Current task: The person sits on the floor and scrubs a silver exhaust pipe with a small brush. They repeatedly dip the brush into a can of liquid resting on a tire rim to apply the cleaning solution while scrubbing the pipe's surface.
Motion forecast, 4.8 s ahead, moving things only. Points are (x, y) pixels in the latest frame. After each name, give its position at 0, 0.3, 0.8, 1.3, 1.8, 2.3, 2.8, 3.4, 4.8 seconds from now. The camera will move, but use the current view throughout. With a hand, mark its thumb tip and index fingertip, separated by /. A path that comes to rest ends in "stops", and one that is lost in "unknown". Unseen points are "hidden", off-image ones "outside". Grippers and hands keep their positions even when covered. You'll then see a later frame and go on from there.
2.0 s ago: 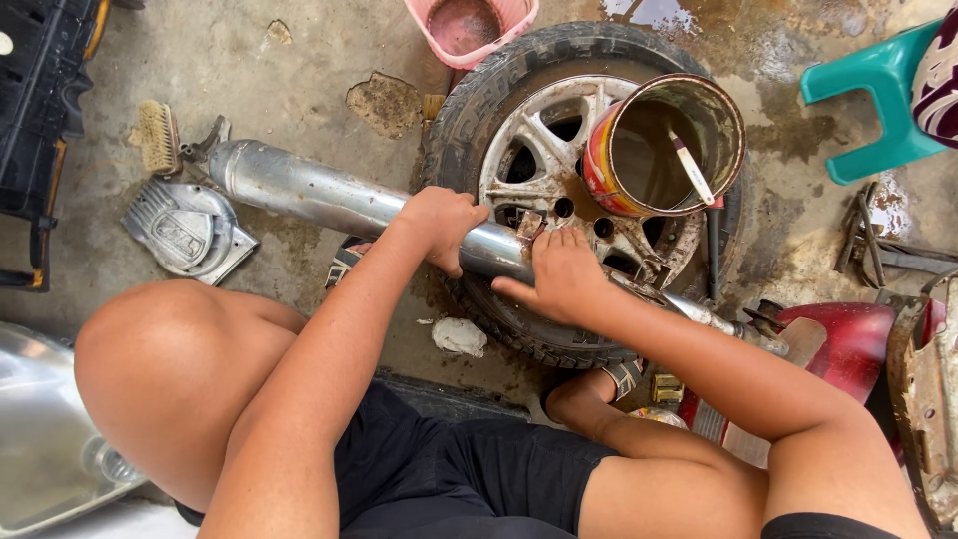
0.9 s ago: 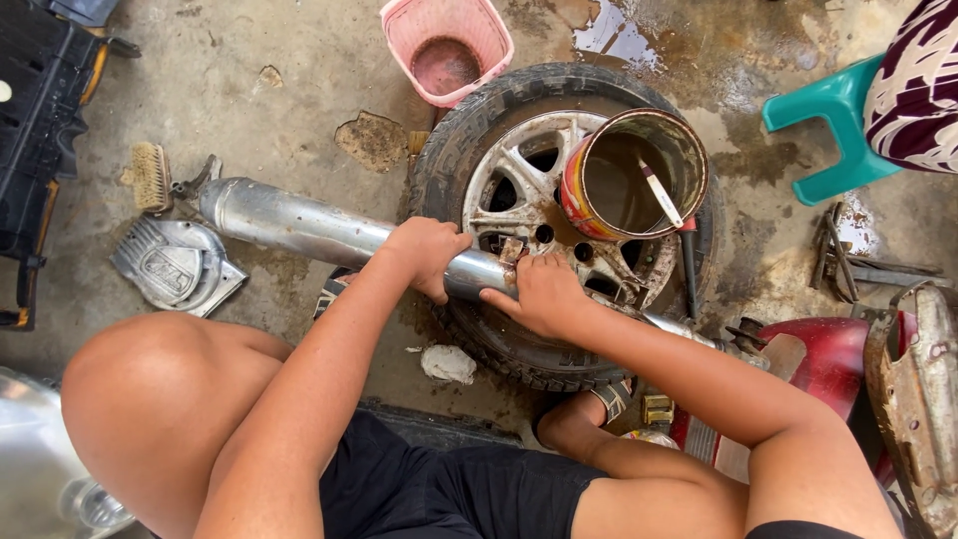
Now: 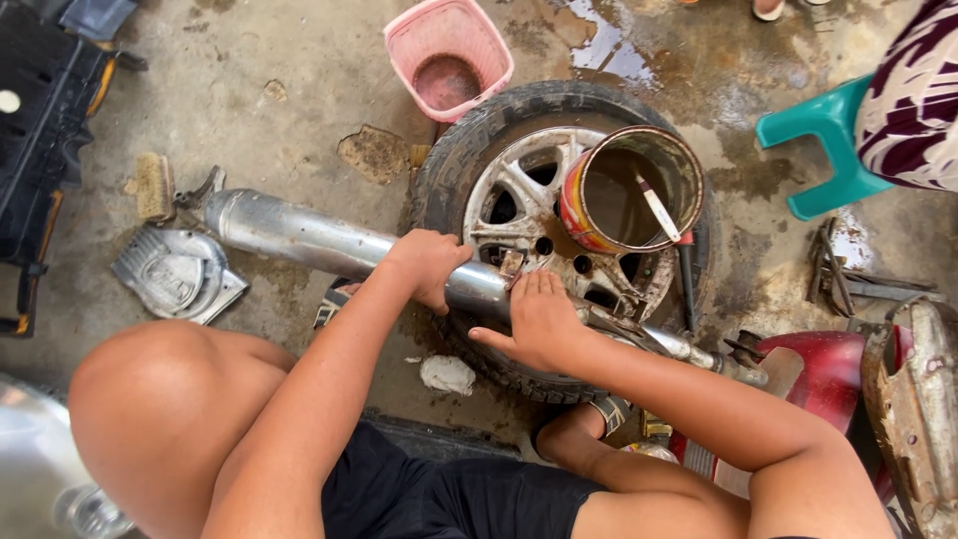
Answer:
right hand: (469, 330)/(523, 283) (467, 332)/(522, 283) (468, 334)/(523, 281) (470, 331)/(524, 280) (472, 332)/(524, 280) (473, 327)/(527, 278) (470, 329)/(524, 284) (481, 299)/(527, 280) (537, 283)/(532, 286)

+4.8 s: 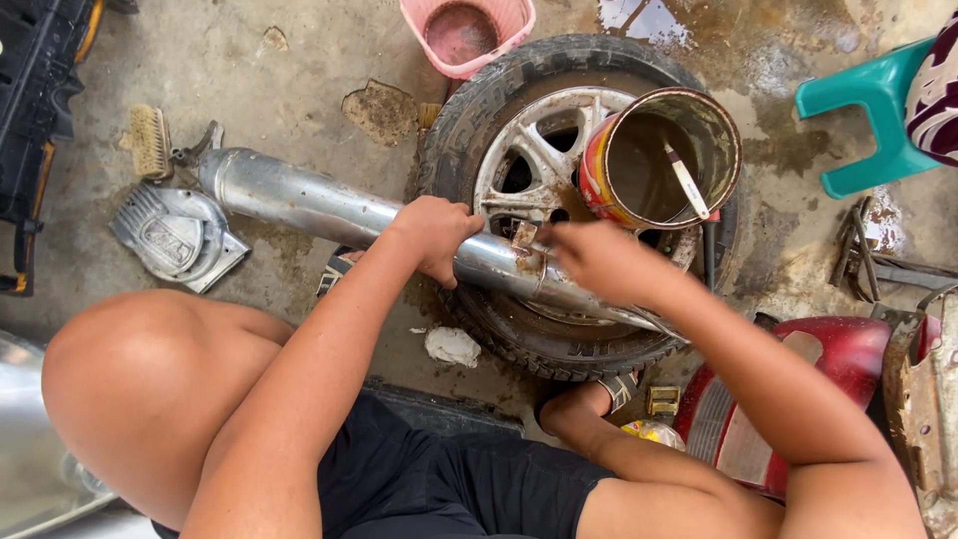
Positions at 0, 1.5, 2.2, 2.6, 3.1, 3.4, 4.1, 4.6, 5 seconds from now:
silver exhaust pipe: (479, 259) (478, 274) (485, 283) (492, 288) (494, 286) stops
left hand: (451, 282)/(479, 226) (440, 293)/(472, 239) (481, 314)/(480, 253) stops
right hand: (553, 260)/(547, 263) (550, 275)/(549, 263) (536, 342)/(536, 291) (505, 357)/(539, 283) (524, 337)/(544, 274) (511, 342)/(536, 279) (519, 326)/(542, 268) (515, 335)/(539, 273) (541, 296)/(539, 274)

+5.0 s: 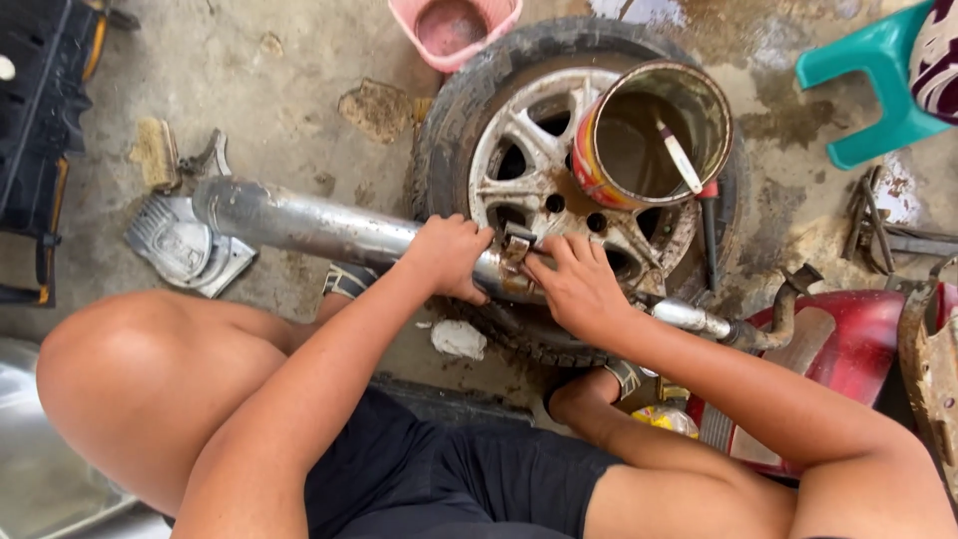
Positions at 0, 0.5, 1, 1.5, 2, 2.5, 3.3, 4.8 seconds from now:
right hand: (536, 280)/(532, 258) (534, 286)/(527, 253) (542, 287)/(528, 259) (535, 292)/(525, 260) (536, 293)/(526, 262) (532, 297)/(525, 264) (525, 300)/(527, 264) (501, 323)/(528, 260)

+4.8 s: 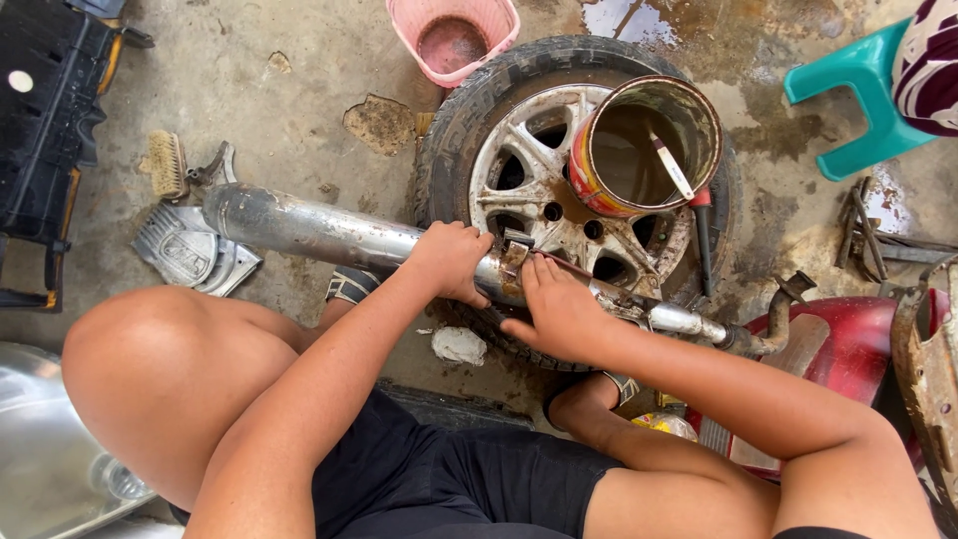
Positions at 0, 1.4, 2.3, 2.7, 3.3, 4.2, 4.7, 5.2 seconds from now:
right hand: (501, 326)/(527, 265) (503, 334)/(527, 268) (513, 326)/(529, 257) (518, 321)/(528, 257) (533, 309)/(528, 265) (532, 305)/(529, 257) (514, 328)/(526, 259) (511, 340)/(526, 267)

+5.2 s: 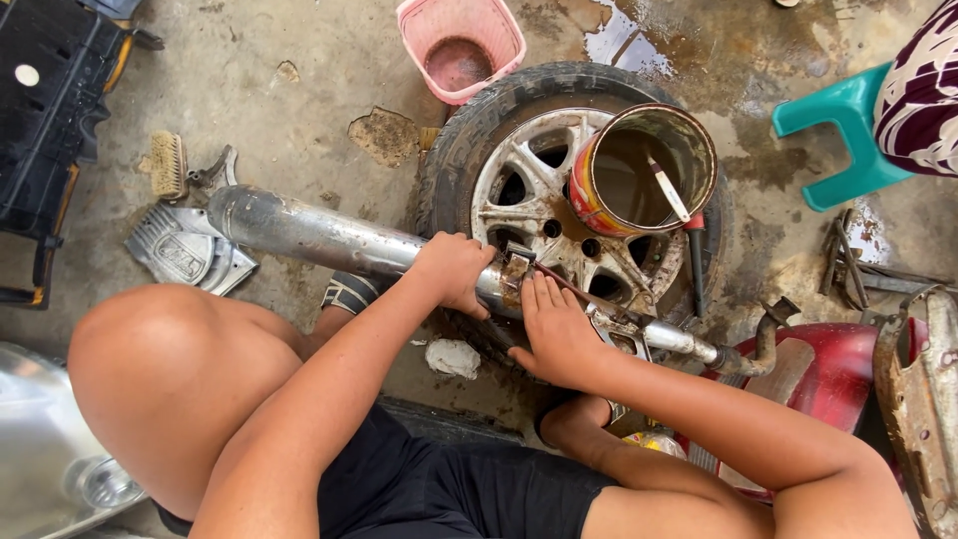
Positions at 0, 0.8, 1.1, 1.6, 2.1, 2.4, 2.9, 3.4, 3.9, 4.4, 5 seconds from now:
right hand: (509, 354)/(526, 283) (507, 350)/(531, 278) (506, 348)/(527, 276) (514, 339)/(527, 276) (516, 331)/(529, 274) (534, 315)/(533, 275) (541, 294)/(528, 280) (540, 290)/(524, 271) (541, 287)/(529, 271) (537, 297)/(524, 276) (542, 290)/(529, 274)

